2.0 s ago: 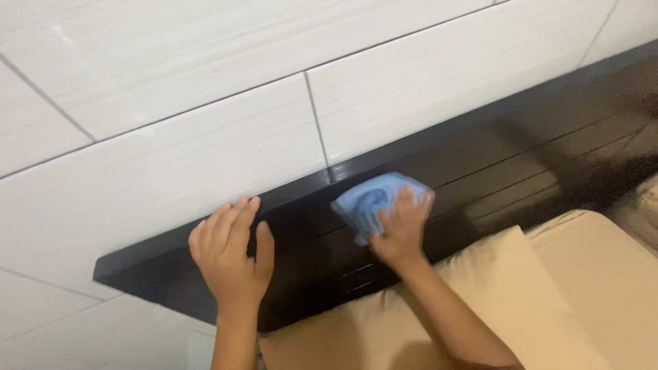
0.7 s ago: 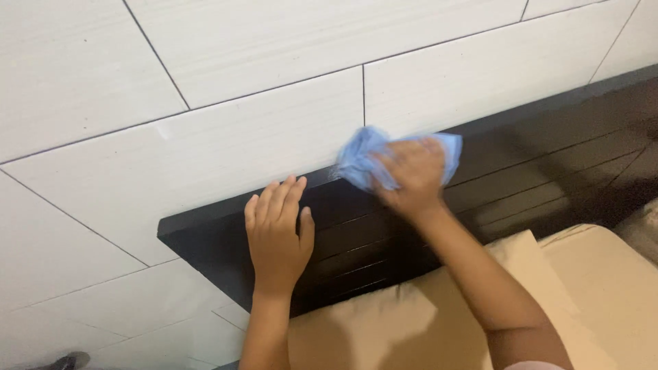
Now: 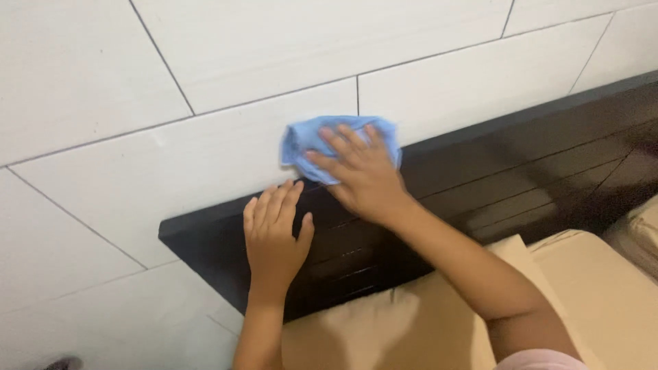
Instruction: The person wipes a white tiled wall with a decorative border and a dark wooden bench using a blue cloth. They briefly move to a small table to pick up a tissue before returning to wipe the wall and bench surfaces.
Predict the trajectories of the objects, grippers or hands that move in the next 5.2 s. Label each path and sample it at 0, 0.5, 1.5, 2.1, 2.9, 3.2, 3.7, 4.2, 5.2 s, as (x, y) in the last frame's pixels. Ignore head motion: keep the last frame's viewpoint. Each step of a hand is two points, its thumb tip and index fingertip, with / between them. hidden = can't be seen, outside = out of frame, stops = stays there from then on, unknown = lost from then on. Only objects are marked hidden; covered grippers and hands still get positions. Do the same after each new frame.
blue cloth: (337, 147) (498, 156) (376, 185) (416, 179) (478, 176) (346, 200) (497, 102) (468, 126) (522, 137)
left hand: (307, 216)/(297, 184) (288, 192)/(291, 163) (201, 214)/(205, 191) (201, 207)/(200, 190) (225, 201)/(216, 187) (305, 187)/(306, 164) (303, 184)/(300, 169) (299, 182)/(307, 167) (331, 191)/(309, 162)
right hand: (327, 174)/(319, 151) (499, 165)/(524, 152) (357, 200)/(371, 194) (410, 201)/(424, 184) (452, 182)/(477, 183) (337, 215)/(332, 205) (464, 126)/(491, 110) (445, 151)/(459, 129) (490, 157)/(512, 144)

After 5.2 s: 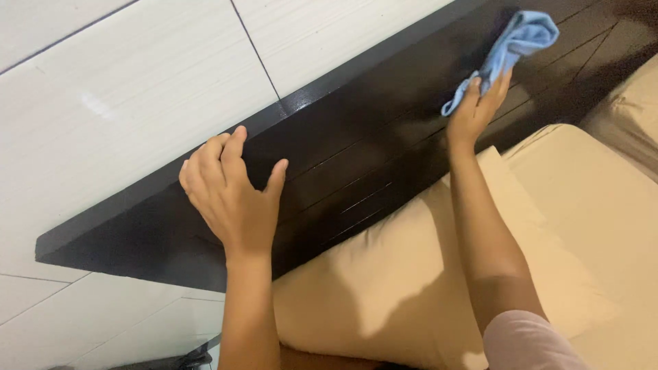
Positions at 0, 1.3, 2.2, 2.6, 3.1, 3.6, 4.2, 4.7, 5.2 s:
blue cloth: (509, 53) (438, 72) (445, 36) (424, 41) (316, 114) (469, 11) (320, 97) (559, 29) (446, 94)
left hand: (282, 160)/(241, 130) (241, 134)/(250, 123) (247, 165)/(246, 135) (257, 169)/(249, 138) (265, 166)/(258, 139) (262, 166)/(249, 136) (261, 169)/(250, 136) (258, 159)/(246, 130) (322, 138)/(288, 99)
right hand: (473, 84)/(498, 64) (402, 105)/(424, 79) (414, 78)/(437, 54) (413, 52)/(414, 61) (295, 129)/(302, 114) (471, 12)/(478, 14) (300, 123)/(291, 99) (535, 33)/(563, 16) (428, 111)/(454, 96)

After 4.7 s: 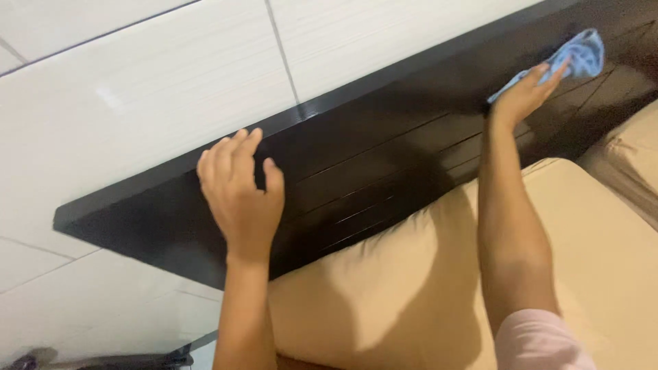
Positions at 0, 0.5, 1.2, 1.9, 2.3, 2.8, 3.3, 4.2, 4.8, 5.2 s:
blue cloth: (563, 64) (452, 116) (477, 135) (490, 157) (427, 132) (422, 143) (495, 145) (269, 158) (238, 124) (374, 52)
left hand: (265, 163)/(256, 134) (330, 148)/(300, 106) (325, 135)/(302, 105) (344, 123)/(321, 89) (340, 123)/(321, 90) (336, 122)/(319, 90) (338, 148)/(333, 104) (89, 210)/(43, 193) (111, 210)/(73, 189) (121, 206)/(76, 183)
right hand: (541, 65)/(568, 52) (433, 132)/(460, 119) (444, 159)/(472, 144) (486, 153)/(490, 149) (410, 157)/(412, 134) (401, 169)/(414, 148) (477, 147)/(495, 145) (273, 196)/(244, 180) (228, 146)/(216, 136) (387, 69)/(383, 61)

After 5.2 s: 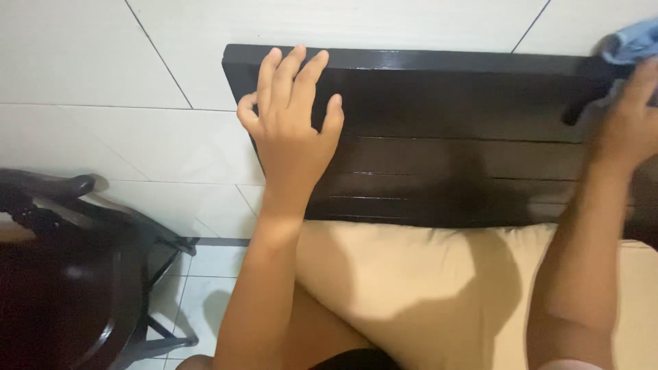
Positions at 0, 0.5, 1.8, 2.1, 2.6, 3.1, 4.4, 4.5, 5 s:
blue cloth: (632, 43) (410, 62) outside outside outside (623, 55) outside outside hidden
left hand: (331, 93)/(322, 52) (338, 96)/(326, 52) (336, 111)/(324, 69) (331, 115)/(323, 73) (363, 93)/(358, 34) (416, 157)/(436, 97) (420, 205)/(440, 162) (443, 196)/(444, 162) outside
right hand: (642, 67)/(631, 58) (376, 70)/(388, 49) outside outside outside (575, 101)/(625, 34) outside unknown

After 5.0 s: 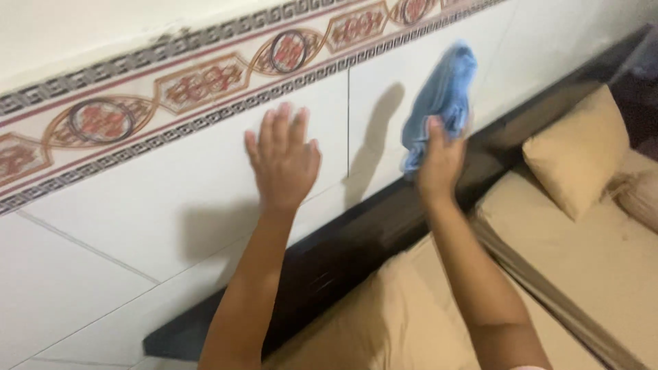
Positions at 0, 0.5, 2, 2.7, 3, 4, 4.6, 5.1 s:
blue cloth: (440, 106) outside (433, 20) (358, 100) (386, 65) (452, 81) (444, 99) (341, 192)
left hand: (312, 137)/(304, 110) (311, 150)/(299, 125) (315, 152)/(301, 127) (307, 153)/(296, 132) (307, 153)/(296, 132) (307, 158)/(303, 135) (307, 156)/(304, 133) (315, 156)/(309, 133)
right hand: (427, 123)/(447, 110) (453, 27)/outside (405, 48)/(438, 22) (340, 121)/(340, 105) (373, 83)/(386, 63) (430, 95)/(454, 84) (424, 116)/(445, 100) (327, 208)/(350, 179)

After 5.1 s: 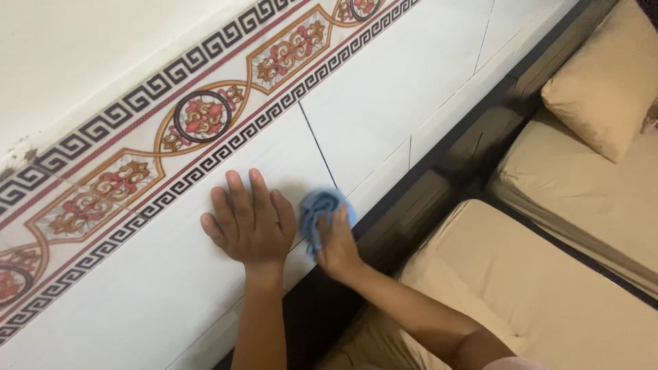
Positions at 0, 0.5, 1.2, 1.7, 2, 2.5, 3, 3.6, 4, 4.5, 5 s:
blue cloth: (325, 218) (399, 144) (399, 162) (392, 184) (394, 183) (400, 190) (359, 234) (412, 190) (349, 249) (361, 166) (460, 14)
left hand: (276, 192)/(257, 169) (278, 188)/(256, 166) (281, 198)/(281, 182) (330, 272)/(325, 252) (331, 280)/(327, 256) (331, 278)/(333, 250) (337, 274)/(332, 249) (342, 282)/(336, 253) (343, 284)/(334, 255) (333, 240)/(332, 227) (337, 192)/(325, 168)
right hand: (312, 242)/(332, 199) (383, 154)/(405, 134) (387, 178)/(400, 154) (391, 191)/(381, 189) (393, 196)/(391, 175) (389, 210)/(400, 182) (352, 253)/(342, 236) (408, 202)/(397, 193) (373, 260)/(349, 243) (361, 190)/(372, 161) (440, 54)/(471, 8)

